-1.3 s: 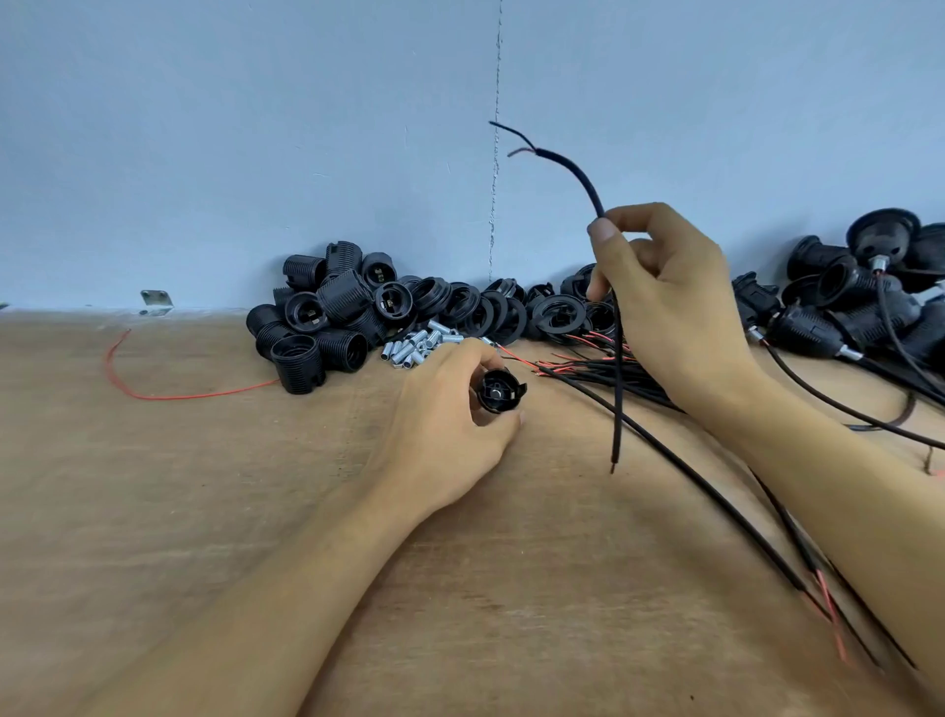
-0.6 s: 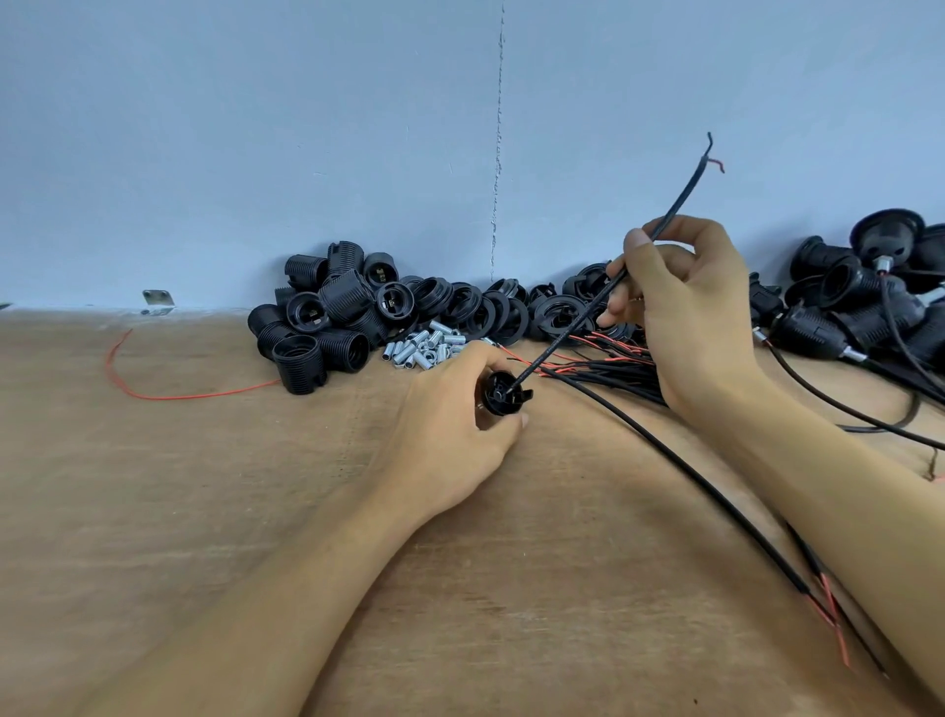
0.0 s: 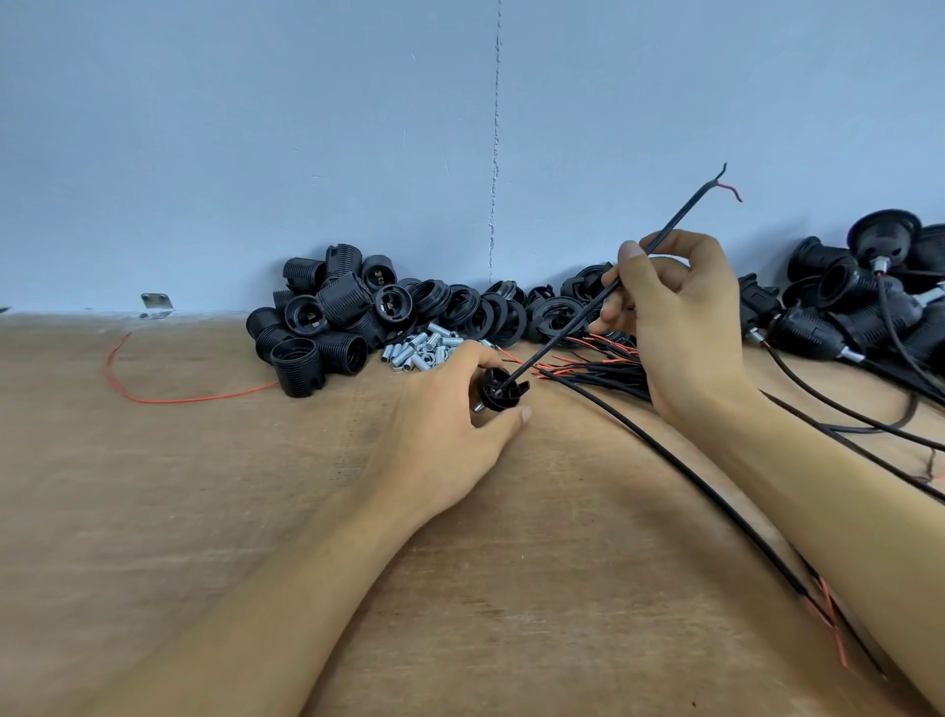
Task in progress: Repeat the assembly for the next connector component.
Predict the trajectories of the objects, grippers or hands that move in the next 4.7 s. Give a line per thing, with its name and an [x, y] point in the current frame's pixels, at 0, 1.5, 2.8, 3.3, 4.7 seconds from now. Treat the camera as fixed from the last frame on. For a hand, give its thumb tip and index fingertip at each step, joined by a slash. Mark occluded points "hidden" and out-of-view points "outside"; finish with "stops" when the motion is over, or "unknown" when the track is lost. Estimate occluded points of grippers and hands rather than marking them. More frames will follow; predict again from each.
short black cable with red and black leads: [611, 288] [467, 318] [678, 399] [667, 428] [675, 430]
black socket cap with metal stem: [499, 389] [553, 355] [527, 392] [513, 398] [541, 402]
left hand: [530, 409]/[512, 373] [523, 329]/[528, 325] [536, 406]/[496, 364] [475, 372]/[460, 321] [361, 384]/[369, 334]
right hand: [631, 245]/[642, 251] [527, 292]/[505, 314] [509, 373]/[492, 370] [497, 403]/[487, 375] [502, 402]/[489, 391]

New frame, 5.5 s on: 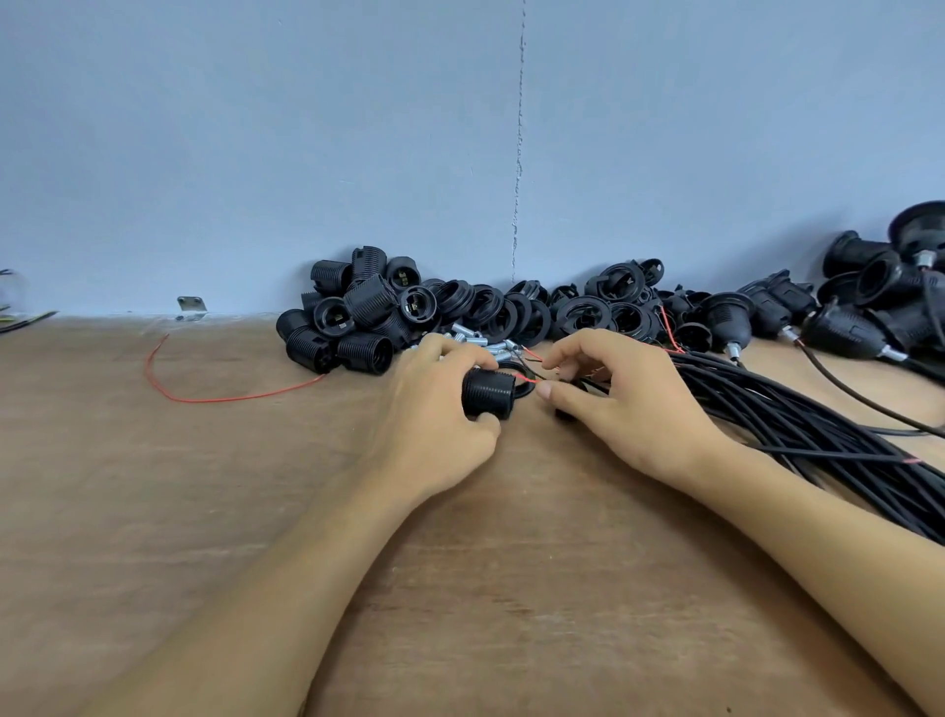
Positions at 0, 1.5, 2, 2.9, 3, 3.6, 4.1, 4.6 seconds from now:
short black cable with red and black leads: [760, 449] [771, 462] [754, 460] [737, 458] [727, 455] [734, 462] stops
black socket cap with metal stem: [588, 405] [584, 428] [581, 410] hidden hidden hidden hidden hidden
black threaded lamp socket body: [489, 393] [489, 387] [495, 389] [495, 398] [497, 398] [503, 401] stops
left hand: [487, 414]/[498, 372] [499, 406]/[495, 363] [501, 411]/[504, 366] [512, 410]/[519, 379] [514, 412]/[521, 382] [518, 411]/[517, 385] [524, 409]/[518, 384] [525, 408]/[520, 383]
right hand: [541, 388]/[544, 364] [539, 380]/[535, 384] [535, 381]/[535, 385] [541, 387]/[539, 387] [541, 386]/[539, 386] [540, 388]/[544, 396] stops

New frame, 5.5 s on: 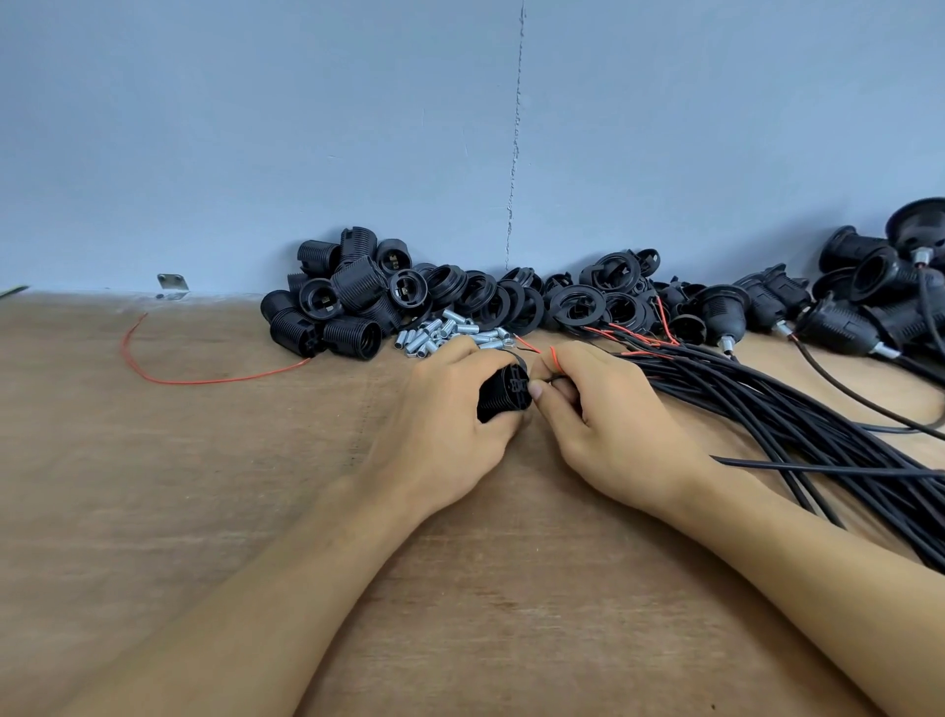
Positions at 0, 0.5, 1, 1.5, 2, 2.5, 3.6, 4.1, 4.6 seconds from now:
short black cable with red and black leads: [725, 461] [734, 462] [803, 473] [588, 399] [592, 400] [580, 383] [578, 394] [579, 398] [577, 401]
left hand: [522, 404]/[524, 371] [522, 407]/[526, 369] [522, 403]/[523, 359] [528, 407]/[531, 358] [527, 410]/[531, 361] [517, 404]/[524, 363] [515, 400]/[523, 373] [503, 406]/[518, 368] [518, 400]/[519, 362]
right hand: [534, 386]/[540, 399] [534, 385]/[543, 400] [534, 361]/[538, 379] [552, 362]/[538, 388] [538, 366]/[540, 395] [532, 383]/[545, 396] [529, 388]/[533, 399] stops

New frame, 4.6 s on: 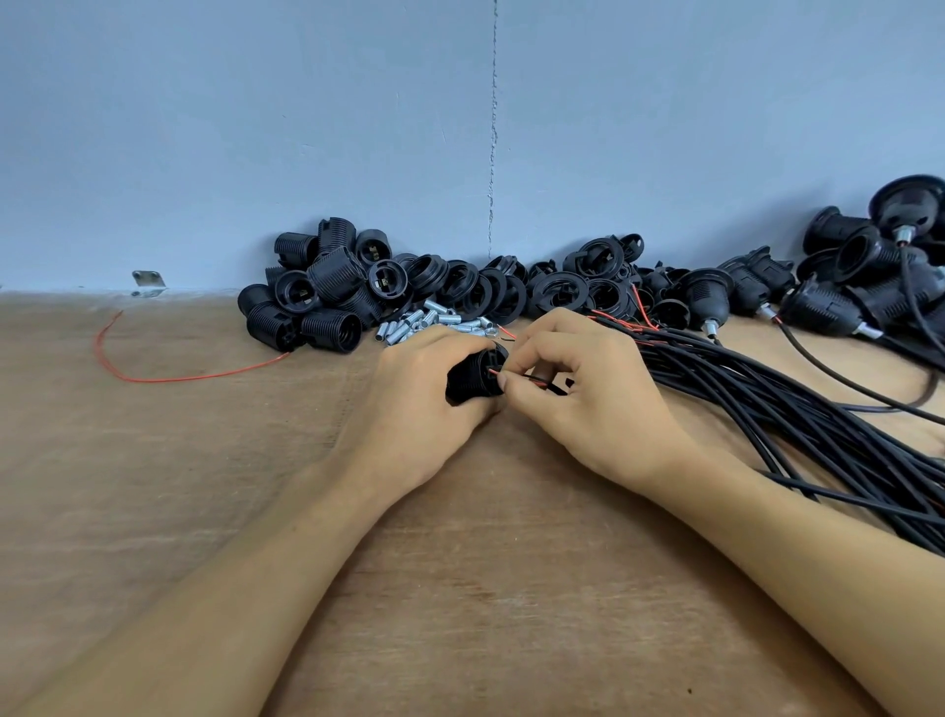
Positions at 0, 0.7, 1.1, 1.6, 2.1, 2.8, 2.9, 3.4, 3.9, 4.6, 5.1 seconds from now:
short black cable with red and black leads: [557, 389] [560, 386] [560, 388] [559, 390] [558, 393] [558, 389] [560, 391] [562, 388] [563, 385] [580, 380] [577, 357]
left hand: [498, 389]/[499, 351] [504, 391]/[488, 344] [495, 393]/[491, 358] [498, 394]/[485, 358] [502, 392]/[487, 362] [488, 394]/[495, 360] [490, 393]/[494, 357] [487, 392]/[491, 358] [489, 396]/[497, 350] [489, 397]/[477, 349] [491, 390]/[463, 341]
right hand: [507, 381]/[508, 388] [510, 375]/[510, 380] [508, 378]/[508, 383] [505, 380]/[507, 384] [504, 382]/[506, 387] [505, 385]/[508, 389] [503, 383]/[505, 388] [514, 382]/[515, 385] [514, 376]/[513, 379] [525, 403]/[526, 391] [522, 353]/[527, 364]

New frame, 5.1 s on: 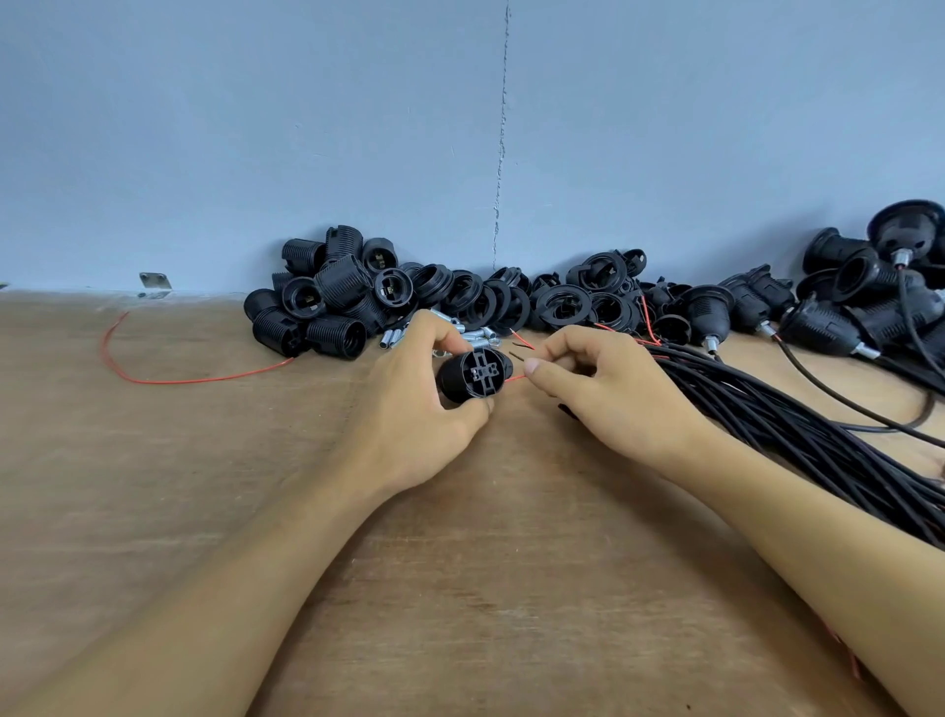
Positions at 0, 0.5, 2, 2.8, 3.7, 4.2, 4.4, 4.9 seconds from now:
black threaded lamp socket body: [472, 375] [478, 379] [485, 384] [491, 390] stops
left hand: [495, 400]/[468, 352] [498, 407]/[471, 354] [497, 407]/[483, 362] [510, 409]/[499, 375] [518, 408]/[506, 376] [521, 408]/[511, 376] [521, 409]/[513, 377] [517, 407]/[510, 368]

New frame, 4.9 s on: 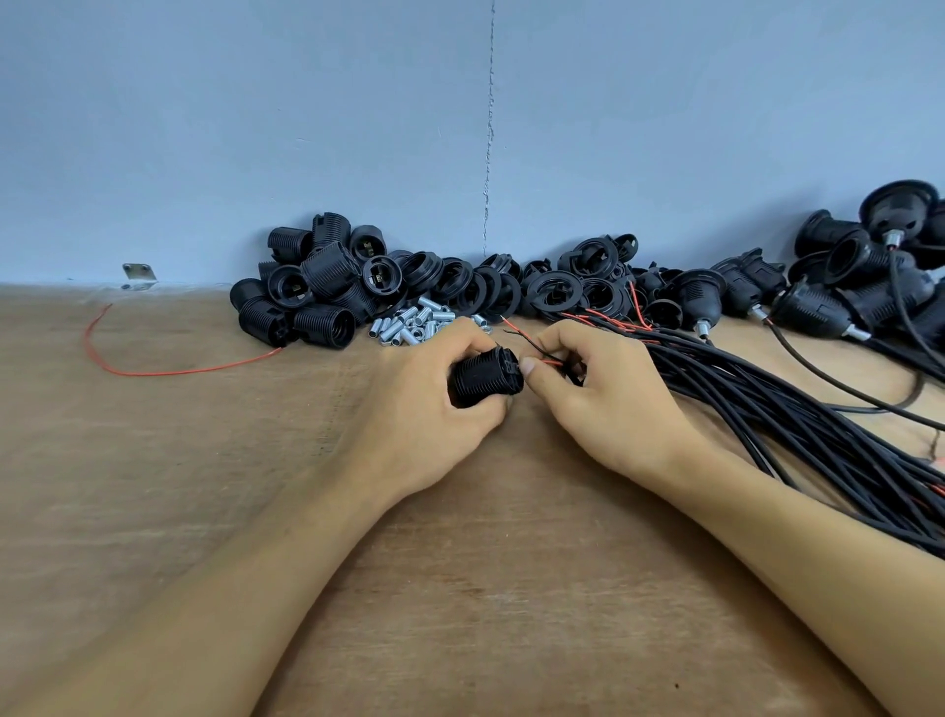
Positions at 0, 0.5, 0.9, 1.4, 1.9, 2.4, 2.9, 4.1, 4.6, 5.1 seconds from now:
short black cable with red and black leads: [569, 367] [570, 372] [566, 376] [563, 388] [563, 386] [563, 385] [571, 377] [681, 453] [679, 450] [698, 461]
black socket cap with metal stem: hidden hidden hidden hidden hidden hidden hidden [575, 391] [533, 379] [527, 364]
black threaded lamp socket body: [486, 377] [482, 375] [482, 375] [480, 376] [477, 375] [479, 381] [481, 378] [485, 368] [478, 357] [477, 354]
left hand: [507, 393]/[499, 354] [500, 396]/[488, 351] [501, 399]/[493, 352] [494, 394]/[495, 355] [504, 398]/[498, 349] [514, 404]/[502, 339] [511, 402]/[504, 342] [508, 387]/[486, 332] [471, 328]/[473, 318] [472, 328]/[475, 326]
right hand: [524, 359]/[522, 364] [523, 361]/[521, 372] [523, 375]/[523, 384] [520, 377]/[521, 386] [520, 373]/[522, 383] [523, 376]/[527, 385] [524, 372]/[523, 379] [543, 419]/[562, 360] [523, 406]/[508, 365] [513, 392]/[502, 336]

